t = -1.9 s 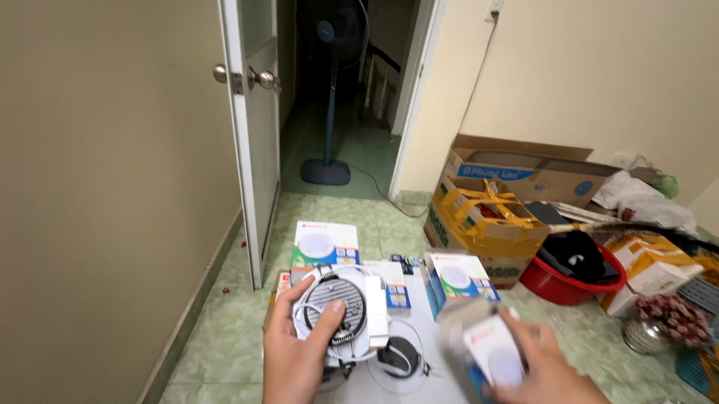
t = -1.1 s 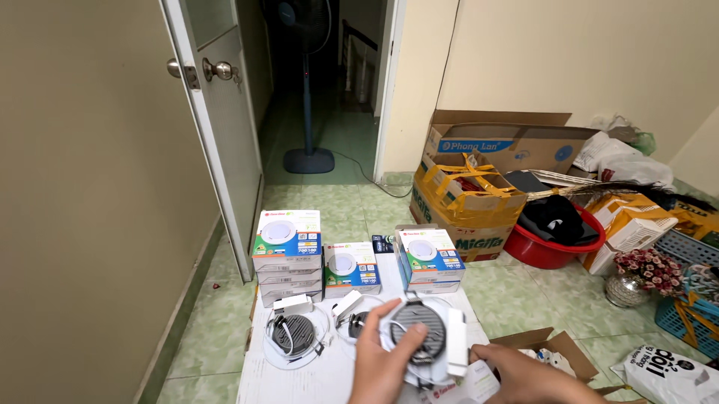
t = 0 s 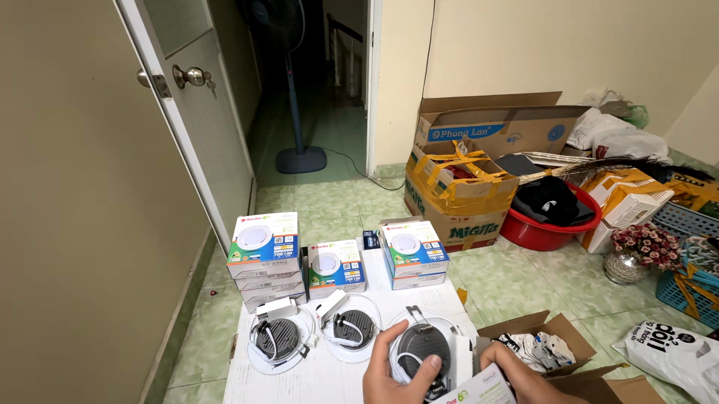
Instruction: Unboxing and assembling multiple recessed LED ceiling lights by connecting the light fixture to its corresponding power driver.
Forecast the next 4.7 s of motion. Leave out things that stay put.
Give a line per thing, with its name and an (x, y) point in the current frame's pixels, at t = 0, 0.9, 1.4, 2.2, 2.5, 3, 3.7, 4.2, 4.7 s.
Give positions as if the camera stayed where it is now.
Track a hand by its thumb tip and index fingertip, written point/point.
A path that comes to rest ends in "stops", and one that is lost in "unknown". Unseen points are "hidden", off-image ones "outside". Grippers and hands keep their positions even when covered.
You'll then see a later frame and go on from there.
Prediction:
round LED downlight with white driver: (425, 352) (464, 352) (459, 354) (457, 362) (456, 359) (458, 355) (456, 358) (454, 363) (455, 364)
printed LED downlight carton: (481, 392) (464, 384) stops
left hand: (435, 354)/(409, 322) (473, 376)/(448, 325) (468, 380)/(441, 336) (444, 381)/(426, 357) (439, 378)/(422, 359) (435, 376)/(424, 359) (437, 372)/(425, 356) (434, 368)/(417, 363) (443, 383)/(423, 359)
right hand: (478, 403)/(484, 373) (479, 371)/(497, 328) (478, 383)/(498, 334) (482, 387)/(482, 340) (482, 386)/(480, 336) (486, 385)/(488, 331) (494, 375)/(475, 332) (496, 363)/(472, 338) (494, 367)/(474, 343)

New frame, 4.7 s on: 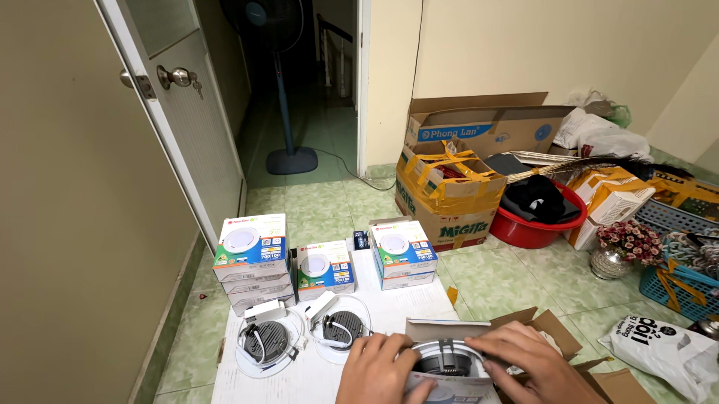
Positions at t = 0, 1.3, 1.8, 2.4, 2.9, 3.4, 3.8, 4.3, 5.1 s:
round LED downlight with white driver: (444, 360) (434, 357) (387, 341) hidden hidden (372, 323) stops
printed LED downlight carton: (449, 379) (439, 368) (391, 352) (364, 316) stops
small white wire connector: hidden hidden (336, 361) (374, 282) (377, 292) stops
left hand: (432, 379)/(413, 356) (358, 396)/(356, 382) (343, 369)/(334, 359) (372, 285)/(371, 258) (366, 297)/(362, 275) (367, 295)/(361, 276) (374, 298)/(366, 277) (367, 297)/(364, 280) (368, 301)/(364, 279)
right hand: (482, 361)/(462, 339) (452, 386)/(452, 348) (406, 368)/(405, 329) (377, 289)/(368, 259) (388, 309)/(385, 281) (386, 312)/(383, 278) (381, 305)/(378, 286) (392, 309)/(383, 290) (385, 315)/(383, 286)

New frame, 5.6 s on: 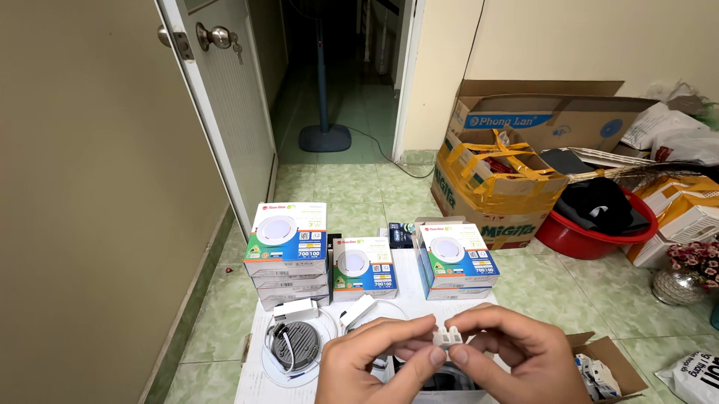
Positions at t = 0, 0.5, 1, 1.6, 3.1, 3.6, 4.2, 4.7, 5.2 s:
round LED downlight with white driver: (446, 382) (446, 382) (446, 382) (446, 382) (446, 382) (446, 382) (446, 382) (446, 382) (431, 382)
small white wire connector: (447, 336) (444, 336) (447, 336) (448, 337) (442, 343) (441, 342) (438, 343) (470, 337) hidden
left hand: (439, 348)/(434, 320) (441, 348)/(437, 317) (440, 348)/(438, 315) (438, 346)/(438, 318) (433, 345)/(430, 325) (431, 340)/(428, 322) (430, 343)/(430, 329) (436, 352)/(433, 330) (398, 350)/(410, 339)
right hand: (452, 348)/(448, 324) (463, 344)/(450, 314) (452, 350)/(445, 317) (448, 353)/(450, 321) (436, 356)/(439, 322) (436, 355)/(442, 324) (436, 355)/(435, 325) (466, 349)/(468, 319) outside/(469, 399)

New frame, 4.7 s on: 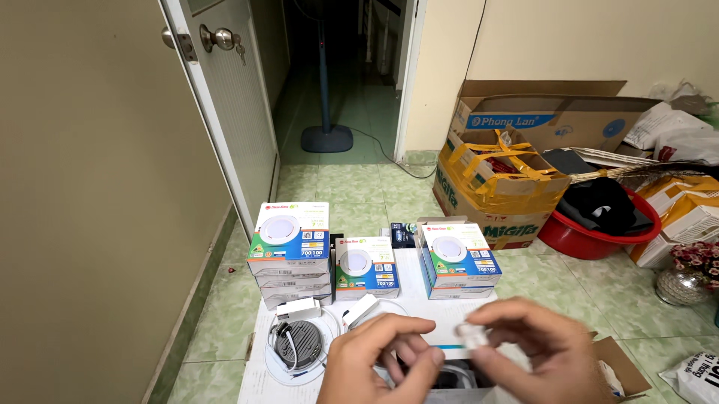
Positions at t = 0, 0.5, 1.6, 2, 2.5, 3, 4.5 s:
round LED downlight with white driver: (452, 377) (433, 380) (442, 381) (446, 385) hidden hidden hidden
printed LED downlight carton: (449, 382) (442, 378) (445, 375) (447, 382) (443, 386) (441, 382) (358, 262)
left hand: (438, 350)/(435, 328) (400, 349)/(412, 338) (408, 382)/(414, 341) (416, 381)/(419, 359) (411, 398)/(419, 377) (410, 400)/(412, 374) (282, 308)/(279, 316)
right hand: (468, 348)/(470, 318) outside/(471, 397) (475, 364)/(461, 329) (475, 364)/(462, 352) (471, 383)/(475, 385) (475, 396)/(488, 353) (382, 244)/(390, 239)

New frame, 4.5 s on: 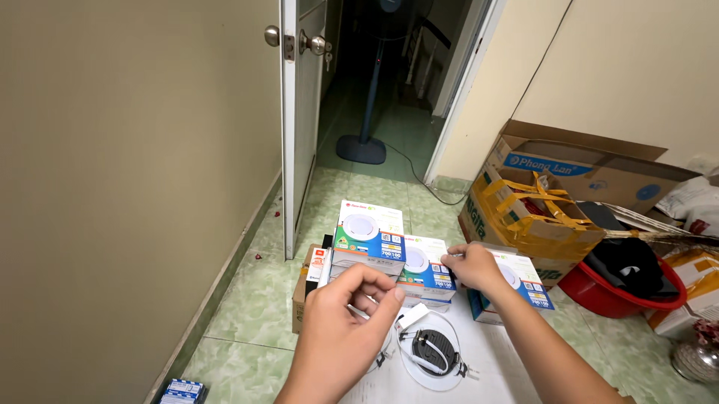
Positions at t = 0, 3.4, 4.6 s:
left hand: (399, 290)/(395, 296) (436, 320)/(429, 328) (415, 326)/(408, 323)
right hand: (441, 255)/(445, 253) outside (430, 383)/(436, 338)

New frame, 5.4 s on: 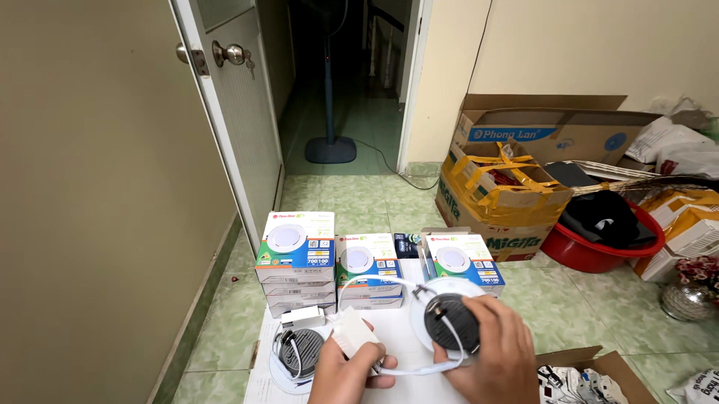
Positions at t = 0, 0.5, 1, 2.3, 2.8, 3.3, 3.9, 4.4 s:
round LED downlight with white driver: (452, 322) (506, 307) (460, 341) (399, 347) (417, 334) (431, 333) (452, 343) (454, 348)
right hand: (441, 341)/(467, 297) (475, 317)/(539, 294) (435, 354)/(480, 328) (432, 351)/(414, 333) (447, 342)/(451, 325) (465, 346)/(472, 326) (480, 355)/(494, 350) (485, 360)/(485, 348)

